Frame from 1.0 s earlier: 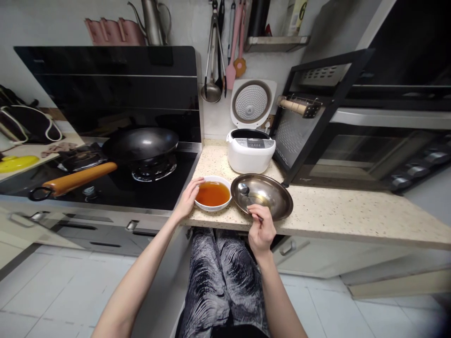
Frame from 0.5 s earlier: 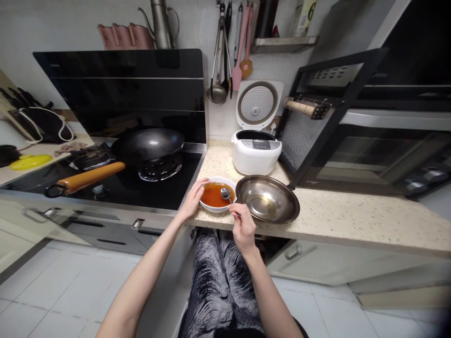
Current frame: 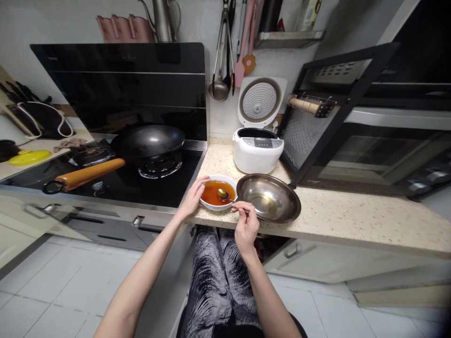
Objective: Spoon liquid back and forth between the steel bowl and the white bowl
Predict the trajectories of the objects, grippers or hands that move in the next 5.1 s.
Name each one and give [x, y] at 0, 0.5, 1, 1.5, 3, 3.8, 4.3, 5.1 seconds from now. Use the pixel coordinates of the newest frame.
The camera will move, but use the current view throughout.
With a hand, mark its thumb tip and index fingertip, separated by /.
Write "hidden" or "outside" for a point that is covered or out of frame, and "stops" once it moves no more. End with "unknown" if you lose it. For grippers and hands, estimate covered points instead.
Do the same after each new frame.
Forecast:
small metal spoon: [228, 198] [233, 196] [247, 191] [259, 199] [257, 200] [230, 196] [228, 199] [234, 197]
right hand: [243, 208]/[235, 209] [250, 209]/[243, 209] [268, 207]/[261, 208] [273, 214]/[266, 213] [261, 222]/[248, 217] [237, 213]/[229, 212] [237, 210]/[231, 210] [249, 211]/[243, 211]

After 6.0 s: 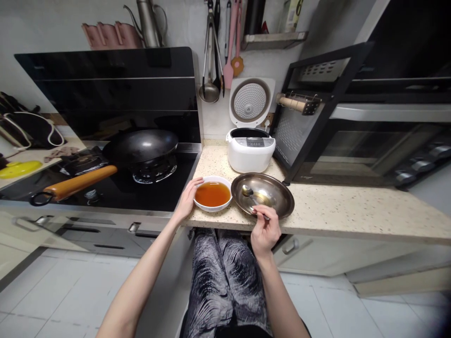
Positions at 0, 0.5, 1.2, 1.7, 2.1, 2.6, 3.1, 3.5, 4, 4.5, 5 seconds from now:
small metal spoon: [252, 196] [247, 199] [248, 198] [249, 198] [252, 197] [226, 197] [224, 198] [227, 196] [242, 192] [251, 197] [249, 198]
right hand: [260, 213]/[256, 211] [251, 221]/[240, 215] [256, 218]/[248, 215] [258, 217]/[250, 214] [257, 217]/[249, 214] [234, 210]/[228, 208] [238, 206]/[233, 207] [245, 207]/[240, 207] [264, 207]/[260, 208] [263, 213]/[257, 212] [257, 217]/[245, 213]

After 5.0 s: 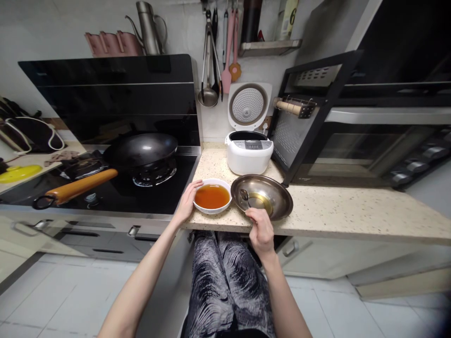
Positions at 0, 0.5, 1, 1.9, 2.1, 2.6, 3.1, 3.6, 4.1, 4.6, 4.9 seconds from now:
small metal spoon: [247, 200] [247, 194] [223, 200] [225, 201] [225, 200] [234, 194] [251, 197] [247, 199] [251, 197] [228, 196] [224, 200]
right hand: [256, 219]/[244, 215] [259, 216]/[253, 214] [230, 213]/[222, 212] [239, 211]/[233, 211] [241, 211]/[235, 211] [255, 210]/[250, 210] [264, 214]/[259, 211] [254, 219]/[242, 214] [259, 216]/[253, 213] [236, 215]/[229, 214] [232, 213]/[224, 213]

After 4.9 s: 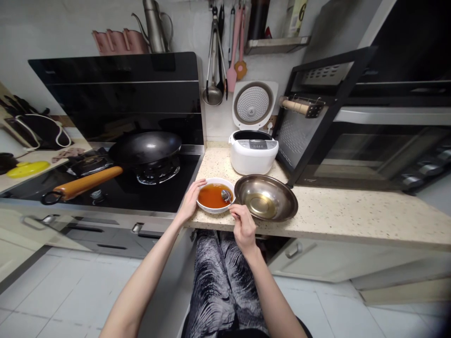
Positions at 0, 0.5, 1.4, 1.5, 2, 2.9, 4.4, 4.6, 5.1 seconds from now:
small metal spoon: [228, 200] [227, 201] [248, 194] [252, 195] [257, 201] [245, 196] [232, 196] [237, 193] [256, 196]
right hand: [236, 213]/[227, 213] [245, 211]/[239, 212] [268, 211]/[263, 212] [270, 212]/[266, 212] [260, 215]/[257, 213] [255, 216]/[252, 213] [248, 209]/[243, 210] [255, 209]/[250, 209] [268, 212]/[265, 211]

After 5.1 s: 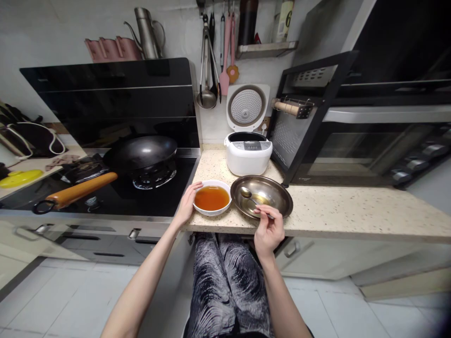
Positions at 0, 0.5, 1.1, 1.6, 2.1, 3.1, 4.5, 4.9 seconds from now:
small metal spoon: [251, 197] [250, 199] [250, 199] [224, 200] [223, 203] [227, 200] [252, 199] [256, 202]
right hand: [263, 212]/[260, 211] [255, 218]/[247, 212] [256, 217]/[250, 213] [230, 215]/[223, 214] [237, 209]/[231, 209] [244, 211]/[239, 211] [265, 214]/[261, 213] [263, 225]/[252, 221]

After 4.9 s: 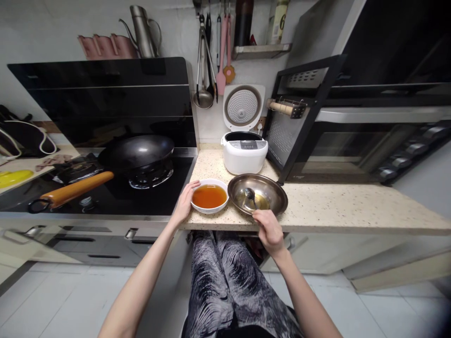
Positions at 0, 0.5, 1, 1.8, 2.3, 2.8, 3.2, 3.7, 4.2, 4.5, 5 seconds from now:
small metal spoon: [253, 199] [255, 200] [226, 197] [217, 201] [221, 199] [235, 191] [250, 196] [248, 195] [250, 194] [233, 194] [220, 200]
right hand: [259, 221]/[249, 217] [259, 223]/[248, 219] [238, 208]/[232, 207] [228, 210]/[224, 210] [237, 209]/[233, 209] [250, 205]/[247, 203] [259, 209]/[256, 207] [257, 212]/[249, 207] [261, 212]/[257, 209] [247, 213]/[243, 211] [227, 209]/[222, 210]

